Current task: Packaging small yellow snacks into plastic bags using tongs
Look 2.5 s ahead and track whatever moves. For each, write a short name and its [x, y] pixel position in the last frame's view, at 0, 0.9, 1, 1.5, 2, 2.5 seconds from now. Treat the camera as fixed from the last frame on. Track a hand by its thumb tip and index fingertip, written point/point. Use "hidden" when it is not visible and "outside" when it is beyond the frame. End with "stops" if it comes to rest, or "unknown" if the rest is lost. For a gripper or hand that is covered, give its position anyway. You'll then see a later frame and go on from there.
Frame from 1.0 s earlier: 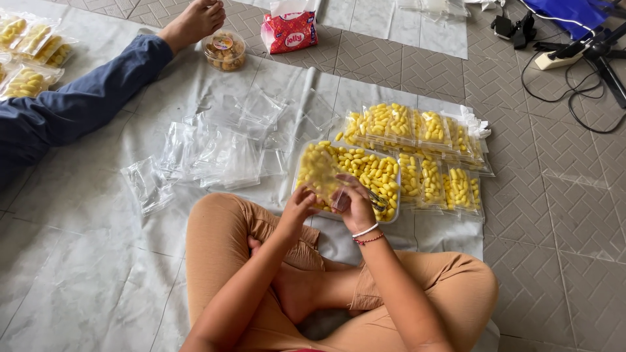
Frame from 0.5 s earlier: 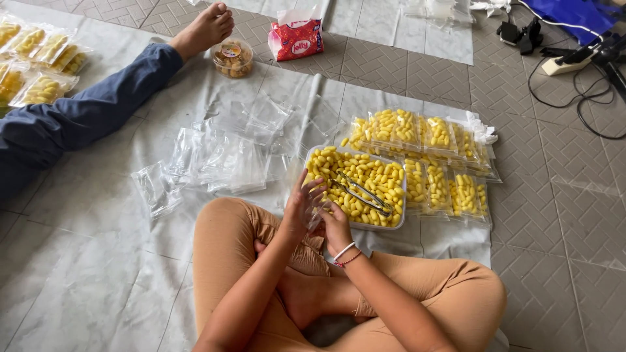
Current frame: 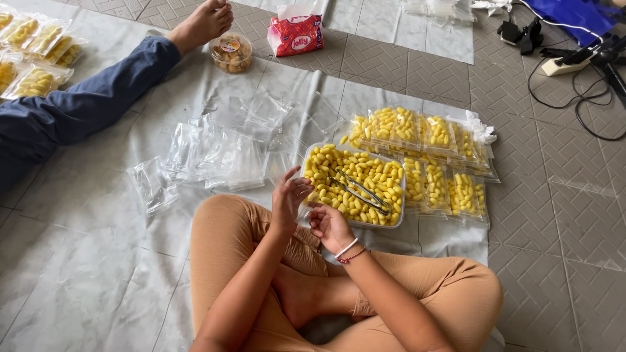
small clear plastic bag: [301, 203] [300, 203] [302, 206] [293, 201] [277, 199] [275, 196]
metal tongs: [361, 193] [361, 193] [361, 193] [361, 193] [359, 189] [381, 175]
left hand: [287, 181]/[296, 167] [283, 183]/[300, 174] [284, 182]/[302, 175] [271, 178]/[294, 180] [251, 174]/[277, 177] [251, 173]/[276, 176]
right hand: [314, 207]/[314, 208] [314, 202]/[310, 207] [315, 202]/[309, 205] [315, 202]/[305, 202] [369, 207]/[378, 195] [382, 195]/[393, 187]

